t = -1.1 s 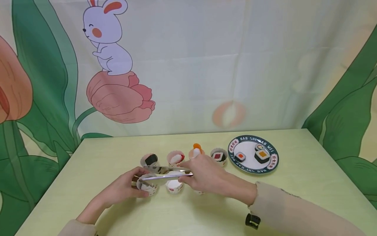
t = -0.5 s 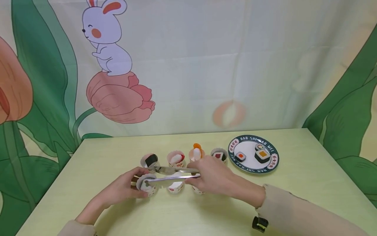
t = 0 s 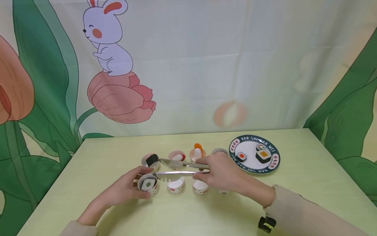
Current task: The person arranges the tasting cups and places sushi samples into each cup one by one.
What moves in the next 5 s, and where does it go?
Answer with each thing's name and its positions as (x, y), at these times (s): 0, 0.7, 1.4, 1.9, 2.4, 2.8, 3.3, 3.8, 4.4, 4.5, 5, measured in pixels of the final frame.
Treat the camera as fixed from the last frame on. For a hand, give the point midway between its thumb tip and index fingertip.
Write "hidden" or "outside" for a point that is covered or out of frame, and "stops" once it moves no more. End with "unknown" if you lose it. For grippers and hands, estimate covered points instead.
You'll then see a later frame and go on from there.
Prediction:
metal serving tongs: (186, 170) (194, 164) (208, 160) (215, 156) (226, 152) (238, 149) (251, 148) (257, 151) (260, 154) stops
left hand: (152, 174) (157, 173) (164, 170) (169, 168) (174, 172) (174, 174) stops
right hand: (189, 166) (198, 163) (210, 159) (216, 157) (224, 154) (236, 149) (246, 148) (252, 155) (255, 155) stops

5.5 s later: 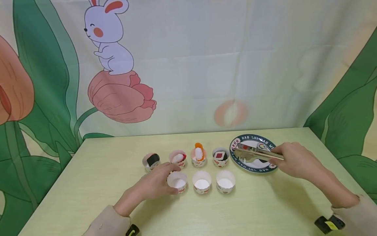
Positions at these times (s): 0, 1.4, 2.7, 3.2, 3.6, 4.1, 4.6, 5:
metal serving tongs: (259, 153) (236, 158) (213, 169) (207, 171) (205, 172) (203, 173) (203, 172) (208, 170)
small sushi roll with red-orange center: (243, 150) (217, 153) (191, 169) (186, 171) (184, 171) (183, 173) (180, 183) (180, 183)
right hand: (255, 155) (236, 159) (215, 167) (211, 169) (208, 168) (207, 170) (208, 169) (211, 167)

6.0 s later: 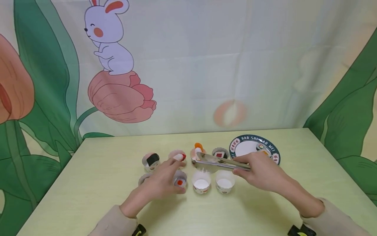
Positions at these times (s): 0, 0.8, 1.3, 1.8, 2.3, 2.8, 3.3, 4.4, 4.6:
metal serving tongs: (223, 163) (237, 157) (245, 155) (256, 152) (267, 152) (278, 154) (282, 154) (284, 157) (283, 157)
left hand: (182, 170) (193, 170) (193, 171) (189, 171) (193, 171) (195, 172) stops
right hand: (223, 161) (235, 158) (242, 155) (252, 152) (261, 155) (272, 156) (276, 155) (279, 159) (279, 159)

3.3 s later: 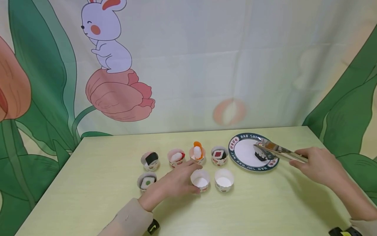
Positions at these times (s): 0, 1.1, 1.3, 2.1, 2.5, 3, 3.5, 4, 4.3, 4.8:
metal serving tongs: (282, 152) (283, 155) (282, 155) (276, 154) (270, 154) (262, 155) (255, 160) (247, 165) (242, 168) (235, 170)
square sushi roll with yellow-orange center: (262, 155) (262, 155) (260, 155) (252, 153) (246, 154) (237, 155) (229, 159) (221, 164) (217, 166) (210, 169)
right hand: (275, 153) (278, 157) (278, 157) (270, 156) (265, 156) (258, 157) (252, 160) (245, 165) (240, 168) (235, 168)

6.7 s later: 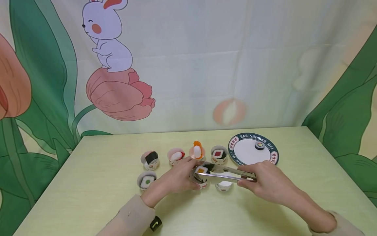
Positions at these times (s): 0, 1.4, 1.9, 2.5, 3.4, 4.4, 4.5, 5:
metal serving tongs: (226, 174) (241, 167) (252, 157) (263, 151) (271, 147) (274, 146) stops
left hand: (196, 170) (197, 170) (200, 169) (206, 169) (214, 170) (217, 171) stops
right hand: (227, 171) (239, 166) (248, 159) (257, 154) (265, 149) (269, 148) stops

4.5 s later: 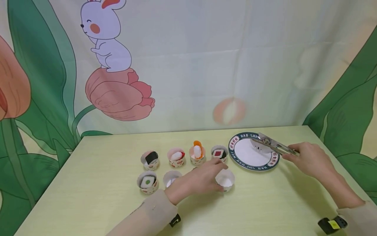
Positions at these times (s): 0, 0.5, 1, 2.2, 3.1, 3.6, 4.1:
metal serving tongs: (275, 146) (277, 147) (278, 148) (272, 157) (269, 164) (265, 169) (262, 173)
small round sushi roll: hidden (259, 145) (259, 146) (251, 155) (244, 162) (239, 168) (235, 171)
right hand: (270, 148) (270, 149) (271, 150) (266, 157) (264, 165) (261, 169) (258, 171)

